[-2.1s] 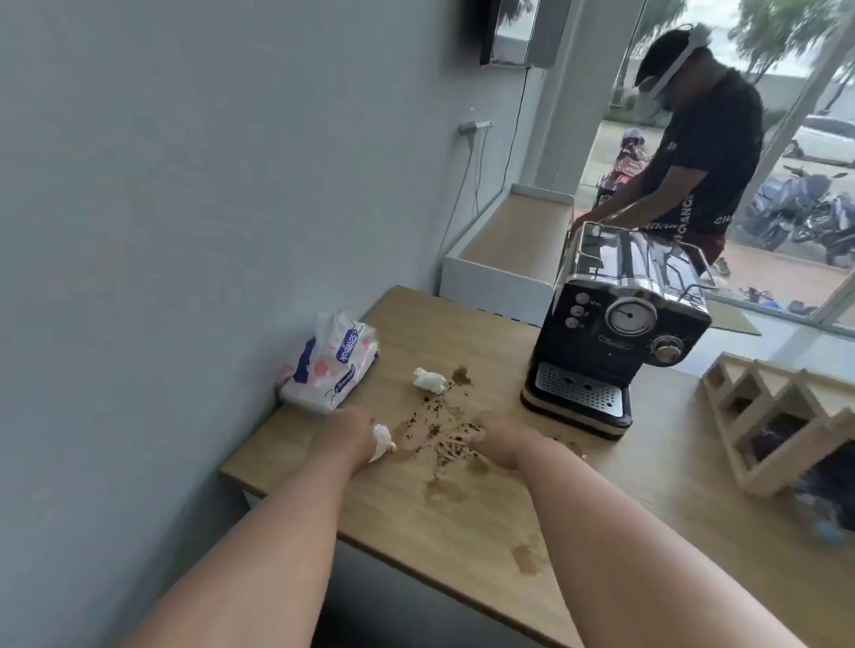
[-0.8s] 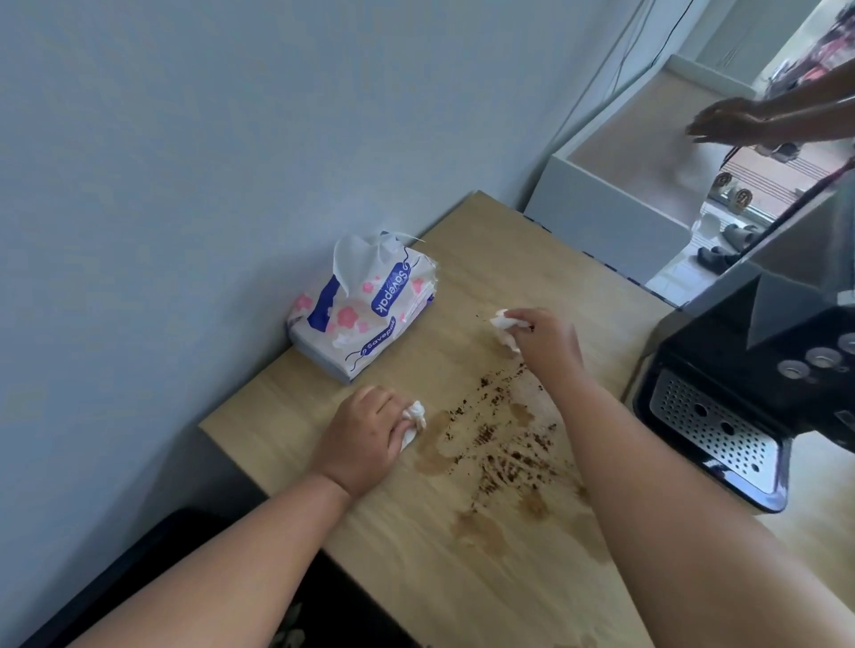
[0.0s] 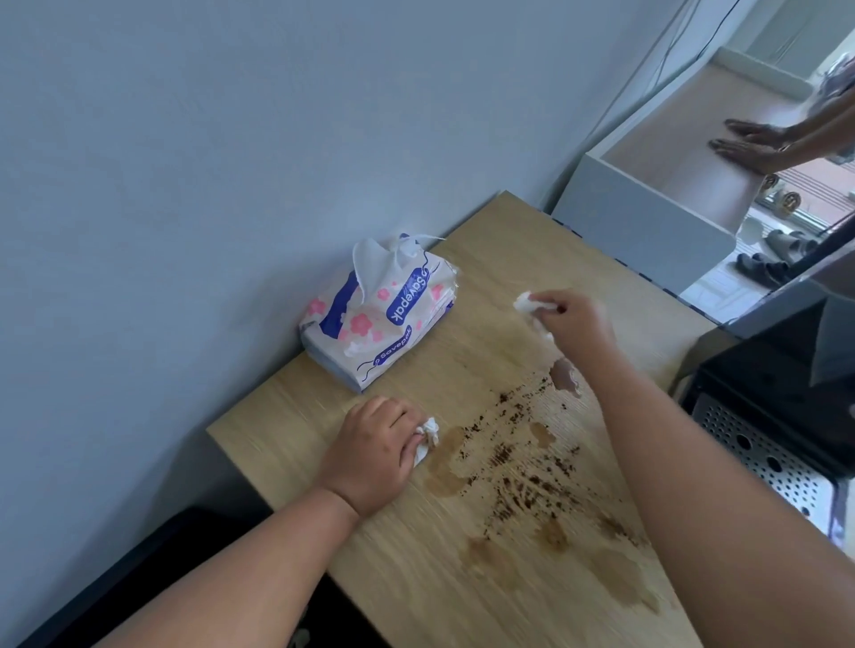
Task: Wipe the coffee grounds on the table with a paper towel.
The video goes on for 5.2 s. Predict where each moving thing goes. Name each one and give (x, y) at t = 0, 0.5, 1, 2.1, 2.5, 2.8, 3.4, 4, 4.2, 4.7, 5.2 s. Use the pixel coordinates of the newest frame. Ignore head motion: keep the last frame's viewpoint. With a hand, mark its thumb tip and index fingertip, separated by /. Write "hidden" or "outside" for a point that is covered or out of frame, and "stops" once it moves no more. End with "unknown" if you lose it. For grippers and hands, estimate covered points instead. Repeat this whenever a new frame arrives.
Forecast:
crumpled white paper towel: (533, 309) (462, 393) (555, 336) (542, 412) (583, 398) (480, 469) (469, 489) (463, 505) (537, 562) (509, 413) (623, 515)
right hand: (546, 311)/(530, 299) (480, 397)/(460, 391) (565, 343)/(552, 332) (543, 423)/(536, 401) (593, 404)/(578, 387) (495, 477)/(479, 458) (495, 489)/(471, 487) (493, 498)/(469, 501) (558, 554)/(536, 556) (533, 417)/(506, 410) (628, 520)/(619, 495)

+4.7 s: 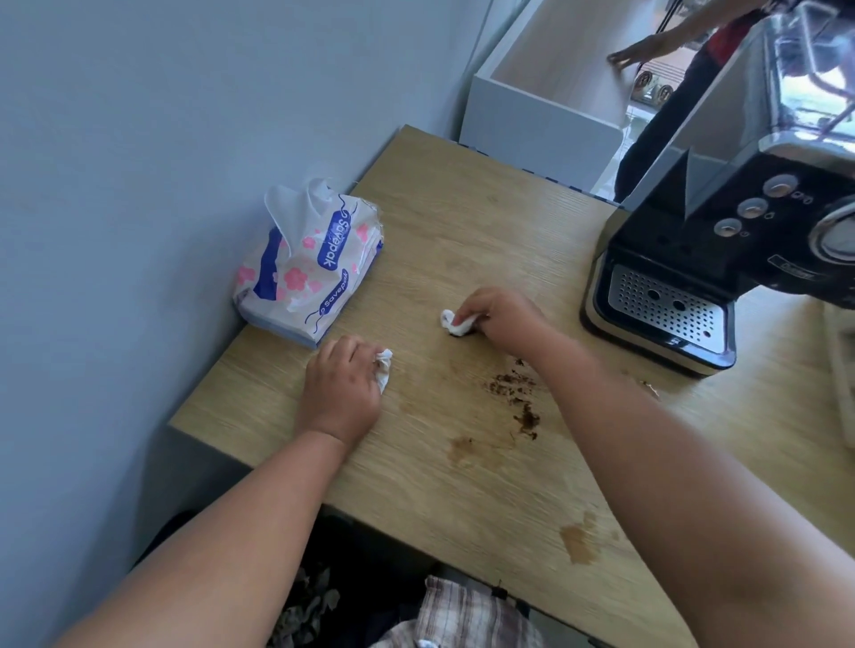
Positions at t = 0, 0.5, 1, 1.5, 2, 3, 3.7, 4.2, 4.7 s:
crumpled white paper towel: (383, 367) (383, 367) (384, 369) (393, 365) (399, 372) (570, 471) (449, 411) stops
crumpled white paper towel: (458, 322) (570, 373) (538, 404) (522, 421) (531, 430) (696, 475) (669, 469) (657, 472) (654, 475)
left hand: (376, 364)/(378, 359) (373, 367)/(380, 361) (377, 367)/(378, 363) (383, 367)/(388, 362) (383, 376)/(391, 360) (561, 484)/(557, 484) (434, 427)/(439, 418) stops
right hand: (482, 324)/(456, 325) (577, 382)/(567, 365) (545, 416)/(535, 397) (535, 434)/(520, 422) (545, 440)/(528, 426) (692, 480)/(699, 467) (676, 479)/(688, 473) (677, 497)/(670, 489) (669, 483)/(660, 473)

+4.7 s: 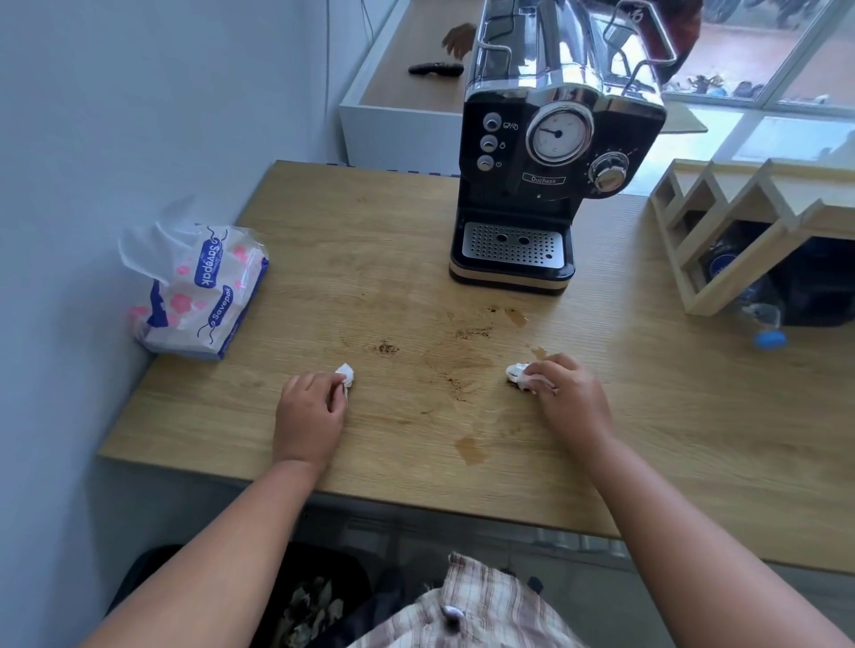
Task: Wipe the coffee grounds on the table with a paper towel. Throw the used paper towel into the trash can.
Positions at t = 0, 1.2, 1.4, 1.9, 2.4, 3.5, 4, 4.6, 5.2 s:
crumpled white paper towel: (345, 375) (445, 357) (380, 322) (446, 332) (412, 298) (350, 245) (368, 237) (478, 308) (510, 335)
crumpled white paper towel: (522, 377) (563, 346) (574, 344) stops
left hand: (336, 393)/(339, 383) (435, 376)/(446, 370) (374, 338)/(376, 329) (433, 348)/(443, 345) (407, 319)/(414, 310) (346, 258)/(352, 257) (360, 243)/(365, 243) (467, 311)/(477, 308) (489, 340)/(507, 337)
right hand: (534, 380)/(527, 374) (567, 350)/(568, 344) (577, 350)/(579, 340) (576, 350)/(579, 341) (576, 350)/(584, 340) stops

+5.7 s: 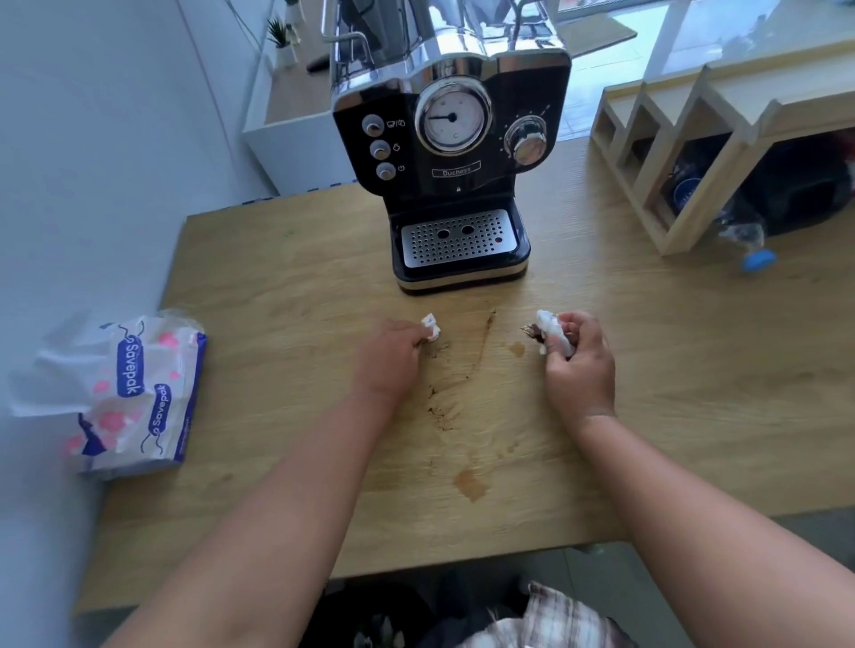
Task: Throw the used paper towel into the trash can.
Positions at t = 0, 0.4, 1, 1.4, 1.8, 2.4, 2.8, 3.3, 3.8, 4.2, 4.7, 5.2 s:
crumpled white paper towel: (430, 326) (439, 402) (441, 411) (434, 426) (383, 410) (373, 420) (368, 438) (368, 424) stops
crumpled white paper towel: (550, 333) (546, 333) (544, 334) (539, 340) (512, 308) (505, 302) (504, 303) (490, 309) (456, 397) (457, 397) (469, 375) (486, 295)
left hand: (412, 342)/(429, 330) (421, 419)/(436, 407) (430, 431)/(447, 421) (429, 453)/(441, 439) (379, 421)/(388, 398) (362, 424)/(379, 413) (343, 465)/(374, 433) (373, 436)/(375, 423) (368, 431)/(360, 420) (367, 440)/(362, 429) stops
right hand: (553, 337)/(558, 321) (549, 338)/(555, 321) (547, 338)/(555, 320) (544, 343)/(545, 327) (514, 305)/(513, 300) (507, 300)/(504, 296) (507, 299)/(504, 295) (500, 301)/(495, 298) (482, 400)/(461, 387) (478, 393)/(461, 384) (499, 381)/(483, 374) (503, 295)/(491, 291)

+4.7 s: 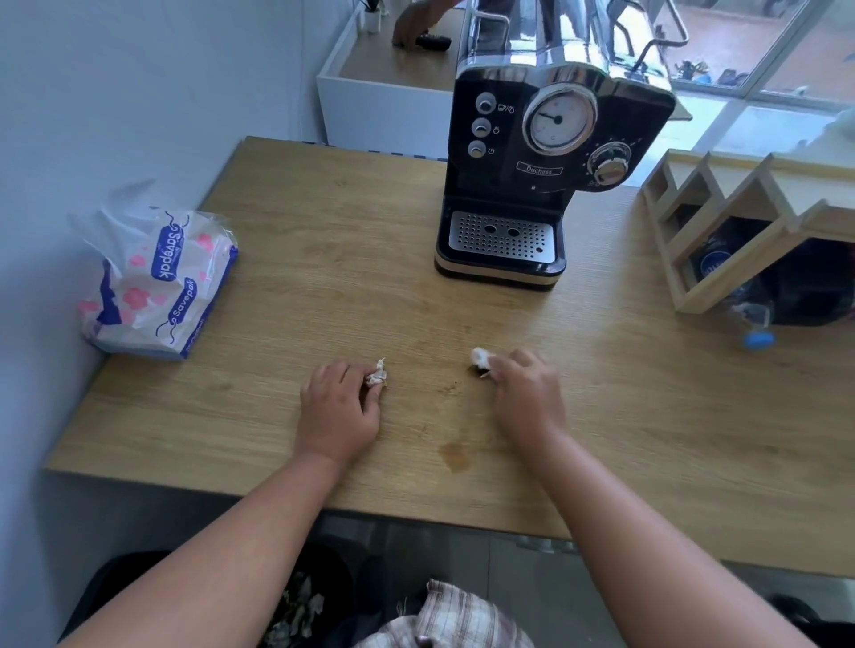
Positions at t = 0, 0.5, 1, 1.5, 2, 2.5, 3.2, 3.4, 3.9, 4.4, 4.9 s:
crumpled white paper towel: (481, 361) (514, 296) (478, 316) (410, 335) (460, 309) (448, 446) (490, 458) (453, 434) (466, 430) (469, 402) (538, 345)
left hand: (376, 387)/(370, 378) (376, 386)/(373, 377) (366, 380)/(369, 368) (363, 382)/(369, 362) stops
right hand: (507, 374)/(493, 364) (531, 300)/(520, 294) (494, 327)/(483, 319) (436, 330)/(415, 324) (481, 317)/(468, 310) (470, 432)/(450, 436) (497, 446)/(485, 447) (468, 434)/(458, 429) (479, 429)/(471, 425) (482, 411)/(478, 401) (551, 358)/(548, 350)

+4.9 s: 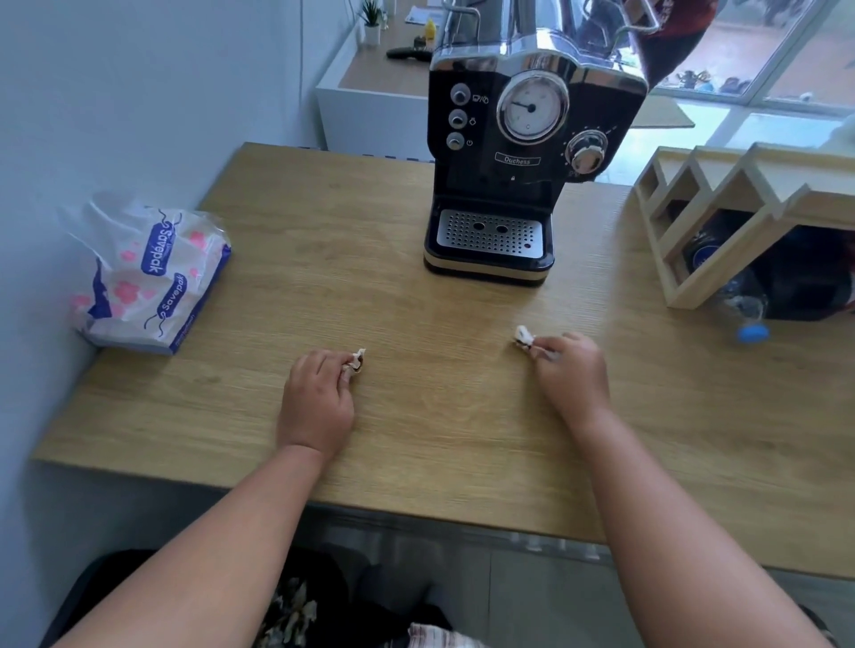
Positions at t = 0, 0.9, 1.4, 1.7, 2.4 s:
crumpled white paper towel: (355, 361) (355, 360) (359, 363) (336, 353) (112, 599)
crumpled white paper towel: (525, 339) (409, 382) (488, 358) (370, 434) (208, 552)
left hand: (342, 372)/(349, 361) (344, 372)/(349, 361) (345, 374)/(353, 362) (324, 367)/(332, 361) (111, 612)/(96, 594)
right hand: (538, 352)/(535, 345) (432, 390)/(422, 393) (508, 380)/(494, 377) (384, 438)/(379, 429) (233, 560)/(223, 566)

